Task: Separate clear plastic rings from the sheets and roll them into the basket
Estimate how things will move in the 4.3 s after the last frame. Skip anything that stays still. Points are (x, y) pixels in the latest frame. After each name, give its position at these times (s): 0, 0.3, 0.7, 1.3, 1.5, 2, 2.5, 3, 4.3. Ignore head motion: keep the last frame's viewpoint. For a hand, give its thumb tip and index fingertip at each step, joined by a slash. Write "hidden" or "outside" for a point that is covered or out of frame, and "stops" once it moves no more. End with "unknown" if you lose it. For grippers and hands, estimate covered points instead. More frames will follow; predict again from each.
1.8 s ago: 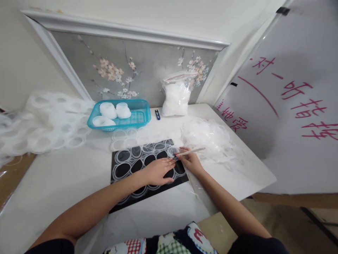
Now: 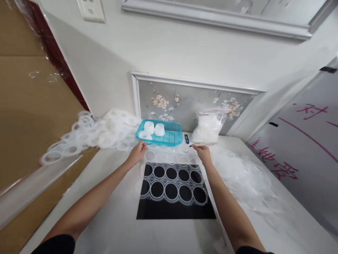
white craft knife: hidden (180, 160) (157, 170) (161, 170) (158, 192) (175, 173) (174, 173) (195, 160) (178, 197)
clear die-cut ring sheet: (171, 168) (169, 177) (174, 170) stops
left hand: (146, 148)/(146, 148) (144, 178)/(147, 173) (144, 192)/(148, 189) (145, 192)/(149, 186) (145, 193)/(149, 184) (152, 197)/(155, 187) (156, 199)/(158, 184) (156, 196)/(159, 185) (168, 198)/(171, 185)

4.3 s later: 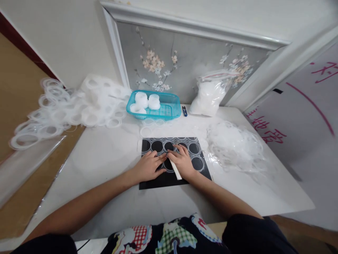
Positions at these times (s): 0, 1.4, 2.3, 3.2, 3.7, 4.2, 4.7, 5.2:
white craft knife: (175, 168) (192, 149) (207, 148) (245, 130) (220, 161) (221, 166) (218, 170) (205, 183)
bunch of clear plastic rings: hidden hidden hidden hidden (211, 159) (211, 167) (209, 168) (208, 169)
left hand: (166, 170)/(168, 158) (178, 169)/(178, 158) (189, 166)/(188, 156) (191, 170)/(191, 158) (194, 165)/(194, 157) (195, 185)/(195, 173) (195, 187)/(196, 173) (193, 187)/(196, 171)
right hand: (169, 157)/(165, 158) (184, 150)/(182, 152) (200, 146)/(197, 149) (224, 131)/(219, 131) (226, 156)/(222, 158) (203, 165)/(201, 168) (202, 167)/(199, 170) (201, 169)/(197, 166)

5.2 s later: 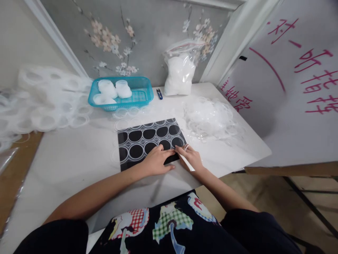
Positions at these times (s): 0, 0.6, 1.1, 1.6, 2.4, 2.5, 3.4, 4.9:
white craft knife: (185, 160) (186, 146) (183, 148) (182, 162) (170, 147) (170, 148) (171, 151) (161, 132)
bunch of clear plastic rings: (186, 147) (179, 147) (177, 147) (177, 148) (165, 146) (165, 145) (164, 147) (154, 144)
left hand: (174, 167)/(176, 152) (165, 172)/(165, 161) (166, 169)/(165, 158) (167, 168)/(167, 158) (157, 174)/(157, 162) (157, 175)/(158, 163) (158, 173)/(158, 161) (143, 179)/(138, 173)
right hand: (180, 149)/(176, 147) (171, 150)/(169, 153) (169, 151)/(168, 154) (169, 158)/(165, 159) (157, 153)/(156, 156) (158, 152)/(156, 155) (158, 155)/(155, 158) (156, 134)/(156, 136)

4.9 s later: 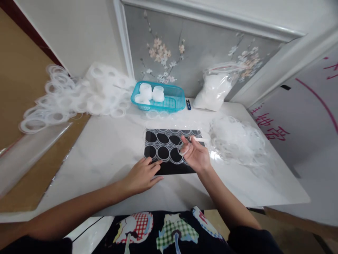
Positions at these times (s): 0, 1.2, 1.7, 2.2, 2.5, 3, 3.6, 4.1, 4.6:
white craft knife: (194, 139) (181, 153) (180, 156) (204, 123) (171, 144) (165, 151) (180, 121) (189, 135) (201, 143)
bunch of clear plastic rings: (184, 148) (175, 155) (176, 155) (194, 124) (166, 150) (161, 155) (172, 126) (177, 147) (190, 141)
left hand: (162, 178)/(158, 171) (164, 180)/(160, 170) (164, 180)/(161, 170) (163, 187)/(162, 166) (153, 180)/(150, 170) (152, 181)/(149, 170) (152, 184)/(151, 170) (169, 141)/(169, 144) (188, 132)/(194, 146)
right hand: (189, 139)/(188, 141) (166, 158)/(164, 158) (166, 160)/(163, 160) (182, 125)/(176, 126) (156, 153)/(155, 154) (152, 158)/(150, 160) (163, 130)/(161, 130) (180, 137)/(177, 136) (184, 160)/(181, 160)

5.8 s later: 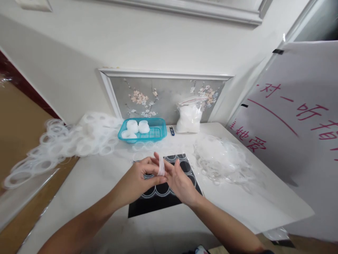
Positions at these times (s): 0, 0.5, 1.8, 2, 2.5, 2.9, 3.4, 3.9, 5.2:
bunch of clear plastic rings: (161, 166) (158, 161) (152, 169) (156, 161) (160, 160) (160, 160) (160, 160) (160, 159) (153, 158)
left hand: (168, 177)/(167, 176) (149, 169)/(147, 186) (150, 176)/(159, 173) (154, 173)/(154, 187) (156, 176)/(161, 180) (156, 176)/(162, 178) (160, 179)/(160, 181) (159, 174)/(158, 184) (151, 168)/(156, 173)
right hand: (175, 161)/(151, 158) (215, 168)/(157, 141) (154, 174)/(143, 169) (158, 179)/(155, 146) (174, 176)/(161, 143) (175, 174)/(159, 144) (172, 172)/(157, 144) (170, 174)/(157, 144) (153, 172)/(149, 152)

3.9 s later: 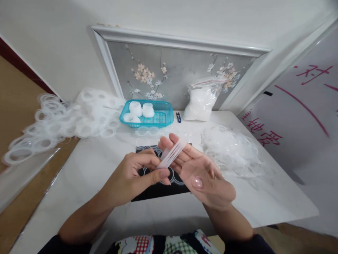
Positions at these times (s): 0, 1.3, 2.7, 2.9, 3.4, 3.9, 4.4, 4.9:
bunch of clear plastic rings: (172, 154) (162, 151) (170, 153) (170, 155) (161, 157) (167, 156) (148, 123) (130, 106)
left hand: (169, 171)/(166, 181) (159, 165)/(165, 169) (162, 171)/(161, 159) (153, 162)/(163, 148) (156, 175)/(160, 178) (160, 177)/(165, 176) (142, 179)/(144, 150) (118, 164)/(123, 165)
right hand: (190, 181)/(169, 136) (161, 167)/(156, 143) (195, 164)/(177, 140) (177, 170)/(168, 172) (175, 166)/(168, 143) (173, 157)/(171, 142) (151, 116)/(145, 119) (130, 104)/(134, 109)

